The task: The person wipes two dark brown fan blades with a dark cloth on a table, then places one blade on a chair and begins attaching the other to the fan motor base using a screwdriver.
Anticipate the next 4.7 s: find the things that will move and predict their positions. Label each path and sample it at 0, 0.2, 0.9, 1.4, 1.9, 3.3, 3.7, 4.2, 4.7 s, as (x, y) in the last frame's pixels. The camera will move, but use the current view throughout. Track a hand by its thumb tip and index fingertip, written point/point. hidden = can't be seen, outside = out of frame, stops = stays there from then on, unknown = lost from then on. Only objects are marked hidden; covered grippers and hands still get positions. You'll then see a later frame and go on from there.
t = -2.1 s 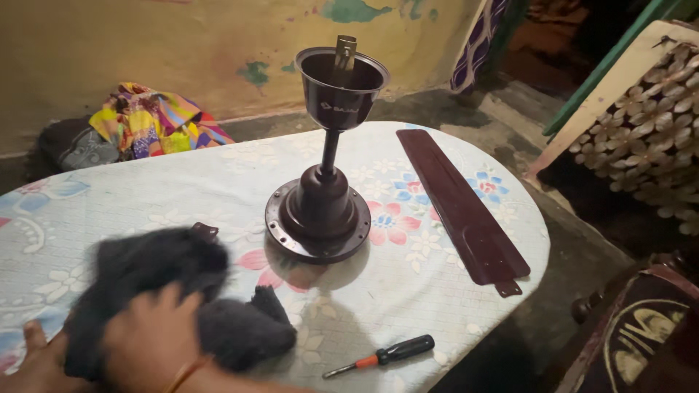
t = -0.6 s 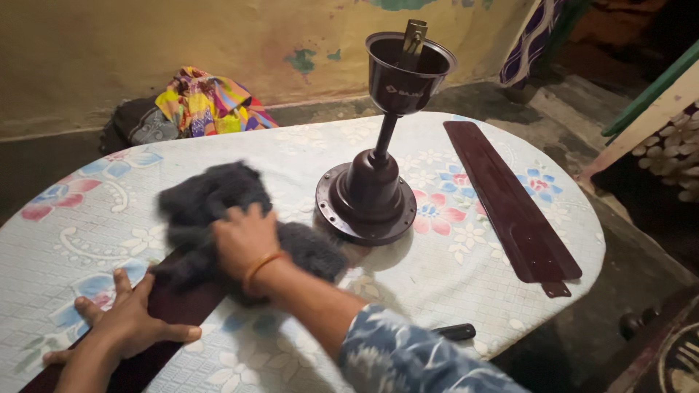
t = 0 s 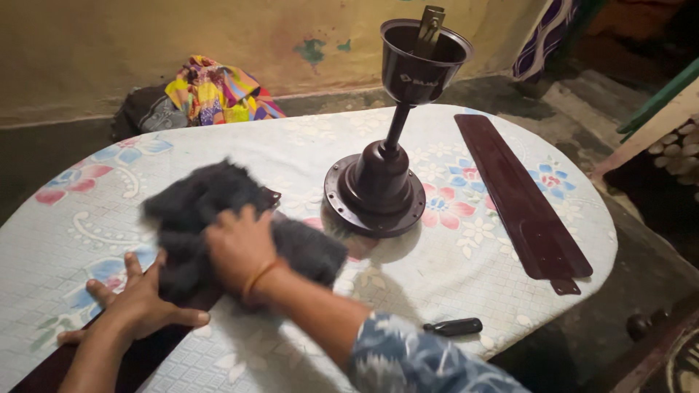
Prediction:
dark grey fluffy cloth: (229, 229) (282, 214) (273, 239) (274, 253) (273, 263) (204, 252) (174, 304) (146, 277) (65, 312)
dark brown fan blade: (164, 311) (164, 311) (164, 311) (151, 319) (164, 308) (149, 343) (128, 380) (88, 320) (90, 289)
left hand: (200, 325)/(166, 261) (206, 325)/(163, 254) (205, 327)/(158, 257) (194, 338)/(150, 265) (176, 300)/(146, 260) (107, 360)/(100, 327) outside outside outside
right hand: (217, 253)/(220, 243) (257, 233)/(261, 229) (245, 268)/(249, 264) (265, 287)/(245, 263) (266, 293)/(239, 263) (183, 297)/(164, 270) (156, 355)/(122, 327) (117, 310)/(79, 283) (81, 349)/(28, 337)

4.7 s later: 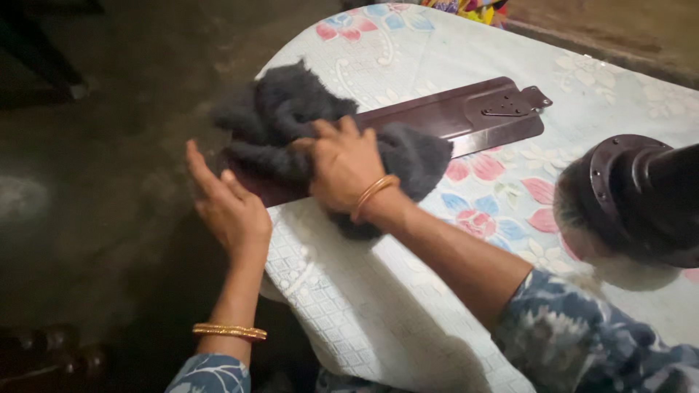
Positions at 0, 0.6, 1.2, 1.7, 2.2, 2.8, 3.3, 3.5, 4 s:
dark grey fluffy cloth: (322, 142) (313, 178) (286, 163) (324, 146) (409, 115) (468, 95) (381, 141) (467, 102) (379, 147)
dark brown fan blade: (371, 133) (366, 149) (356, 140) (373, 139) (384, 144) stops
left hand: (227, 184)/(188, 150) (219, 195)/(185, 161) (205, 169)/(195, 174) (273, 182)/(249, 147) (304, 180)/(262, 142) (329, 198)/(275, 138) stops
right hand: (321, 178)/(295, 147) (320, 217)/(293, 199) (288, 222)/(259, 200) (297, 181)/(286, 169) (386, 131)/(374, 113) (449, 115)/(443, 99) (387, 177)/(368, 153) (454, 122)/(446, 103) (382, 188)/(368, 160)

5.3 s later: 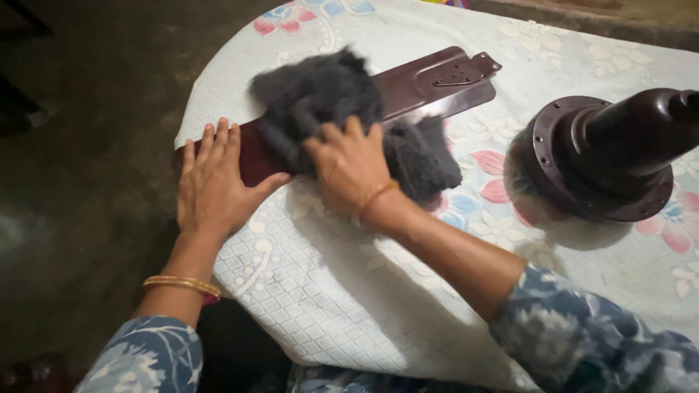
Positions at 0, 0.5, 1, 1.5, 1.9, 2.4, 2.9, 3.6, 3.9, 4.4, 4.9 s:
dark grey fluffy cloth: (344, 122) (447, 75) (449, 89) (448, 109) (440, 136) (458, 158) (479, 149) (491, 89) (433, 140) (471, 85) (391, 119)
dark brown fan blade: (339, 118) (339, 118) (328, 128) (333, 134) (451, 93) (446, 88) (405, 173) (363, 149) (357, 164) (358, 157) (358, 157)
left hand: (290, 181)/(230, 124) (288, 181)/(229, 123) (296, 183)/(251, 124) (336, 184)/(309, 147) (376, 201)/(354, 155) (360, 195)/(358, 147) (396, 176)/(385, 150) (344, 189)/(353, 172) (368, 200)/(348, 153) (366, 195)/(339, 144) (291, 163)/(279, 150)
right hand: (333, 166)/(318, 147) (432, 103)/(427, 72) (428, 123)/(423, 97) (434, 164)/(416, 125) (409, 178)/(405, 145) (426, 188)/(424, 167) (429, 180)/(437, 133) (495, 106)/(485, 43) (393, 156)/(391, 129) (454, 107)/(447, 81) (401, 151)/(393, 137)

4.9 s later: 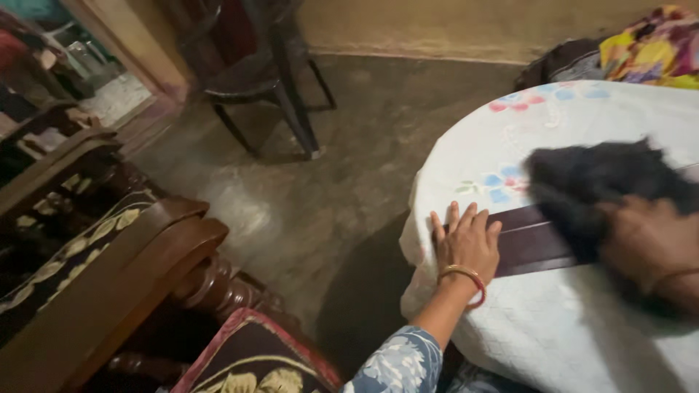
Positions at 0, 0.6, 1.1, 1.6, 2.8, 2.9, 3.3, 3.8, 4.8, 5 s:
dark grey fluffy cloth: (612, 207) (546, 241) (536, 249) (582, 232) (663, 234) (625, 236) (691, 230) (663, 198) (654, 194) (629, 194)
dark brown fan blade: (552, 237) (625, 231) (629, 238) (668, 233) (690, 247) (692, 230) (694, 238) (589, 240) (537, 230) (537, 230)
left hand: (498, 225)/(486, 212) (469, 214)/(455, 200) (463, 214)/(449, 197) (482, 209)/(462, 191) (521, 229)/(495, 206) (540, 235)/(520, 218) (581, 253)/(535, 220) (512, 225)/(481, 235) (543, 228)/(514, 192) (544, 227)/(520, 189)
right hand: (619, 243)/(610, 226) (538, 285)/(508, 257) (500, 287)/(485, 274) (553, 259)/(529, 246) (641, 257)/(622, 244) (600, 271)/(579, 256) (675, 261)/(648, 228) (648, 220)/(610, 186) (607, 217)/(601, 194) (601, 236)/(587, 207)

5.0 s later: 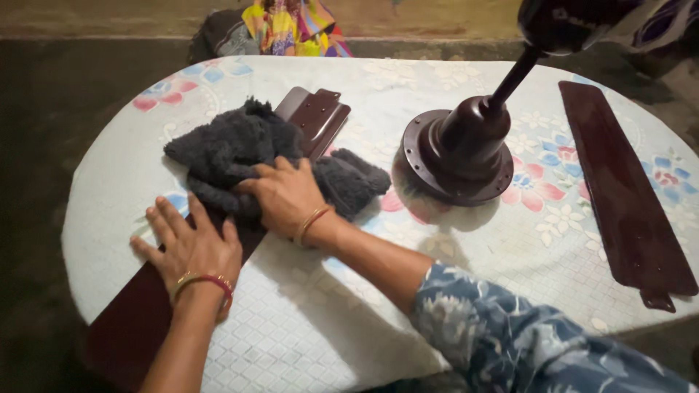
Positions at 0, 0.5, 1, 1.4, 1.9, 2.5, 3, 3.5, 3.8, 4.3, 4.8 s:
dark grey fluffy cloth: (268, 164) (297, 142) (327, 118) (320, 130) (240, 225) (232, 267) (233, 267) (251, 208) (294, 147) (295, 149) (247, 225)
left hand: (226, 223)/(185, 196) (225, 218)/(185, 195) (229, 221)/(188, 196) (231, 216)/(189, 194) (127, 209)/(128, 201) (69, 250)/(108, 225) (115, 258)/(120, 240) (215, 286)/(158, 245) (231, 287)/(171, 241) (234, 285)/(176, 241) (168, 264)/(112, 233)
right hand: (268, 209)/(246, 189) (279, 179)/(267, 162) (318, 148)/(306, 122) (304, 166)/(291, 147) (221, 272)/(209, 265) (207, 377)/(198, 320) (189, 369)/(185, 327) (234, 238)/(223, 219) (273, 175)/(274, 159) (265, 176)/(268, 163) (216, 275)/(208, 261)

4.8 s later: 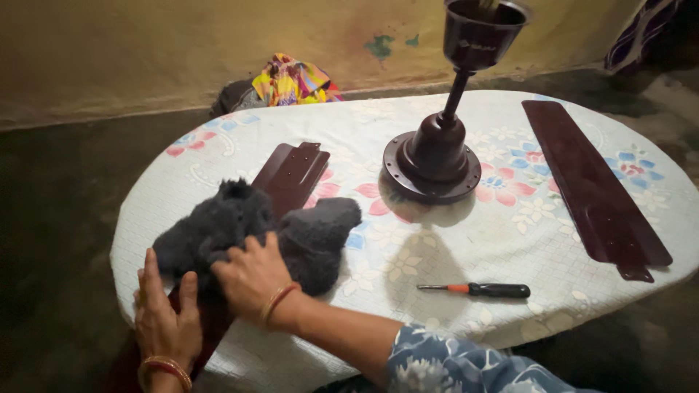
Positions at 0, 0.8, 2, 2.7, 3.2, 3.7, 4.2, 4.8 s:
dark grey fluffy cloth: (253, 240) (418, 252) hidden hidden hidden hidden hidden hidden
dark brown fan blade: (224, 267) (224, 267) (224, 267) (258, 202) (275, 221) (290, 219) (285, 202) (291, 221)
left hand: (190, 273)/(148, 252) (341, 199)/(352, 186) (279, 175)/(288, 140) (300, 218)/(262, 178) (316, 224)/(275, 183) (316, 240)/(285, 192) (269, 198)/(287, 186) (307, 203)/(321, 192)
right hand: (228, 282)/(222, 272) (411, 237)/(399, 218) (282, 264)/(274, 255) (391, 198)/(390, 188) (434, 138)/(458, 112) (444, 120)/(456, 108) (445, 150)/(461, 128) (409, 184)/(404, 173)

